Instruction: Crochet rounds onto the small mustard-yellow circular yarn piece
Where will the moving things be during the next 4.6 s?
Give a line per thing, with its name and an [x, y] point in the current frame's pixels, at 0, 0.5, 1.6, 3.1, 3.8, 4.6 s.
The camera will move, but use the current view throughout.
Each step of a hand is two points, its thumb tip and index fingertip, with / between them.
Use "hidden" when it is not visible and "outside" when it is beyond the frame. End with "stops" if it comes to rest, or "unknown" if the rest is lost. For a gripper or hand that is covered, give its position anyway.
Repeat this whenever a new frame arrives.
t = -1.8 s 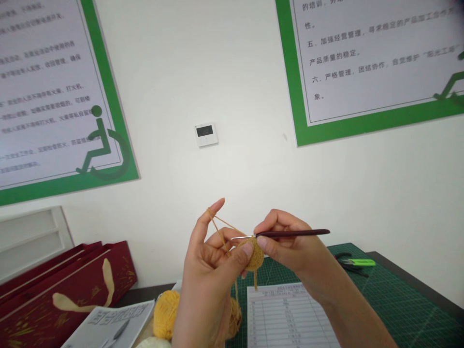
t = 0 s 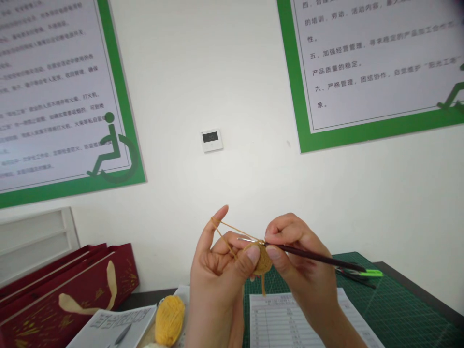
crochet hook with dark maroon handle: [297, 252] [330, 244] [299, 230] [299, 290] [309, 246] [290, 229]
small mustard-yellow crocheted circle: [260, 259] [259, 254] [260, 271] [259, 255] [260, 254] [262, 259]
left hand: [262, 245]/[225, 208] [263, 241]/[212, 200] [263, 253]/[245, 206] [258, 240]/[228, 208] [263, 239]/[233, 208] [262, 241]/[243, 215]
right hand: [266, 245]/[270, 250] [293, 238]/[287, 235] [299, 222]/[292, 240] [266, 253]/[260, 256] [271, 241]/[269, 242] [281, 227]/[273, 232]

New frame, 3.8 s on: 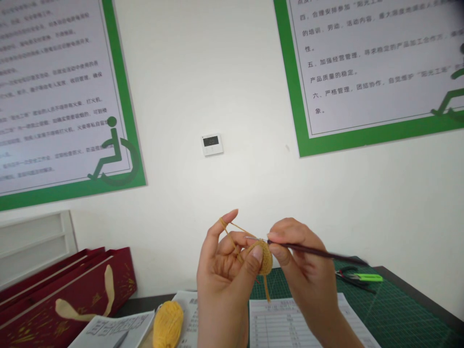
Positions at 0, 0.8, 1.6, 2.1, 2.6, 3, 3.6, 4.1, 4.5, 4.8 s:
crochet hook with dark maroon handle: [308, 250] [290, 234] [317, 294] [308, 285] [295, 235] [324, 251] [294, 230] [341, 253] [308, 261] [335, 285]
small mustard-yellow crocheted circle: [262, 258] [264, 262] [264, 261] [263, 256] [265, 258] [269, 267] [265, 260] [264, 261] [264, 261] [263, 257]
left hand: [264, 243]/[235, 212] [264, 245]/[245, 220] [264, 245]/[244, 223] [266, 245]/[235, 215] [264, 245]/[243, 219] [270, 251]/[258, 219] [265, 244]/[251, 225] [264, 246]/[251, 227] [261, 245]/[242, 220] [262, 245]/[242, 223]
right hand: [272, 245]/[270, 246] [281, 232]/[274, 236] [277, 258]/[269, 266] [277, 260]/[272, 262] [280, 228]/[283, 242] [300, 247]/[296, 247] [286, 229]/[282, 234] [297, 248]/[289, 248] [279, 252]/[281, 258] [285, 257]/[280, 256]

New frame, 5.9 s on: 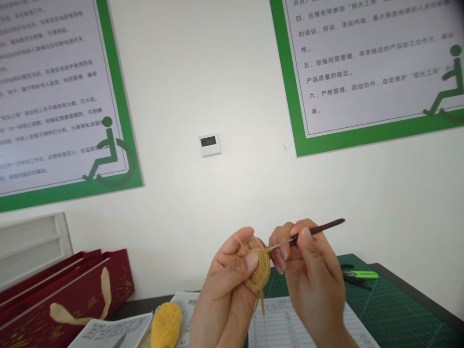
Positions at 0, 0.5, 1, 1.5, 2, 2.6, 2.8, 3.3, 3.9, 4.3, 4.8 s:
crochet hook with dark maroon handle: [303, 235] [296, 230] [338, 271] [305, 273] [288, 230] [325, 290] [327, 246] [285, 236] [260, 229] stops
small mustard-yellow crocheted circle: [258, 270] [262, 262] [261, 261] [262, 264] [260, 265] [271, 274] [263, 273] [261, 259] [248, 262] stops
left hand: [259, 255]/[249, 234] [264, 247]/[252, 230] [259, 248]/[248, 233] [263, 249]/[251, 223] [258, 248]/[250, 232] [272, 257]/[262, 226] [261, 253]/[257, 225] [267, 247]/[251, 227] [240, 243]/[233, 234] stops
right hand: [303, 229]/[295, 246] [290, 230]/[284, 235] [287, 256]/[278, 258] [275, 257]/[274, 263] [284, 219]/[282, 247] [280, 268]/[279, 270] [308, 243]/[299, 246] [270, 231]/[269, 240] [247, 251]/[249, 257] [245, 258]/[246, 255] [248, 254]/[250, 257]

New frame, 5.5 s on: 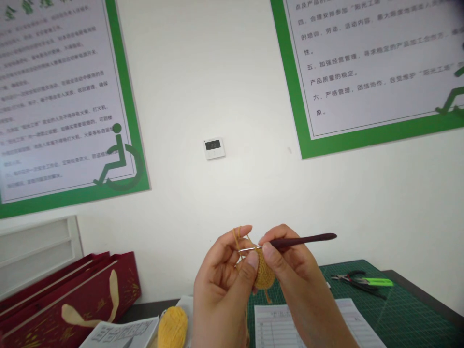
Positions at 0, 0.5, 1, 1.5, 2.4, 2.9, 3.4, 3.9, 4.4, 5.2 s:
crochet hook with dark maroon handle: [286, 243] [281, 243] [283, 238] [309, 230] [287, 308] [295, 231] [313, 302] [303, 236] [297, 233] [325, 272]
small mustard-yellow crocheted circle: [264, 271] [268, 276] [267, 274] [266, 275] [265, 260] [270, 267] [274, 272] [276, 280] [270, 271] [270, 271]
left hand: [259, 250]/[248, 232] [263, 256]/[251, 232] [268, 256]/[253, 233] [266, 254]/[255, 234] [262, 251]/[241, 224] [270, 252]/[254, 228] [277, 257]/[263, 229] [274, 261]/[265, 238] [272, 254]/[260, 235] [271, 256]/[251, 228]
right hand: [264, 241]/[262, 247] [267, 241]/[263, 250] [281, 233]/[276, 241] [296, 233]/[289, 239] [272, 264]/[265, 275] [290, 222]/[290, 250] [283, 264]/[278, 270] [298, 224]/[296, 253] [298, 228]/[290, 237] [284, 258]/[290, 264]

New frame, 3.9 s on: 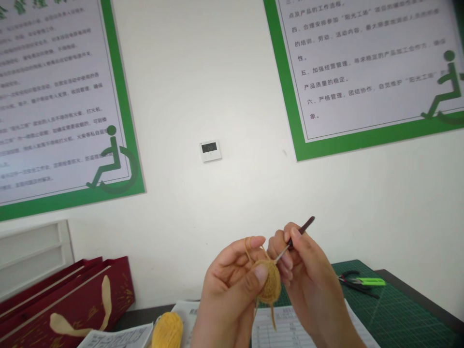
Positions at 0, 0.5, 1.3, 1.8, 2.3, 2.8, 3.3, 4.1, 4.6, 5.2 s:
crochet hook with dark maroon handle: [294, 239] [289, 236] [315, 273] [324, 254] [291, 246] [306, 242] [291, 238] [330, 271] [300, 289] [279, 242]
small mustard-yellow crocheted circle: [268, 282] [263, 273] [263, 273] [258, 266] [259, 271] [262, 289] [264, 274] [260, 272] [257, 274] [258, 269]
left hand: [267, 263]/[258, 240] [265, 256]/[253, 238] [264, 258]/[245, 232] [263, 255]/[252, 237] [262, 258]/[242, 274] [263, 275]/[241, 282] [268, 256]/[252, 246] [261, 253]/[245, 230] [256, 256]/[239, 224] [258, 253]/[239, 223]
right hand: [290, 226]/[288, 255] [289, 231]/[282, 239] [276, 260]/[281, 266] [289, 249]/[283, 251] [275, 249]/[276, 252] [307, 236]/[298, 254] [279, 239]/[271, 243] [285, 261]/[278, 262] [268, 270]/[265, 274] [273, 231]/[277, 255]

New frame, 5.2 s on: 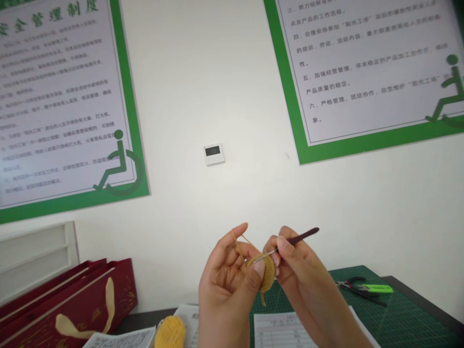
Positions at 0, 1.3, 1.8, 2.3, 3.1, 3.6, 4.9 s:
crochet hook with dark maroon handle: [284, 246] [297, 239] [322, 311] [296, 310] [305, 308] [294, 241] [315, 287]
left hand: [264, 257]/[245, 226] [265, 258]/[253, 235] [265, 259]/[249, 239] [266, 256]/[245, 231] [269, 261]/[255, 231] [268, 262]/[259, 240] [267, 261]/[252, 229]
right hand: [279, 235]/[282, 259] [294, 236]/[288, 242] [276, 275]/[268, 277] [275, 268]/[268, 271] [277, 276]/[274, 283] [291, 235]/[285, 255] [282, 269]/[280, 277]

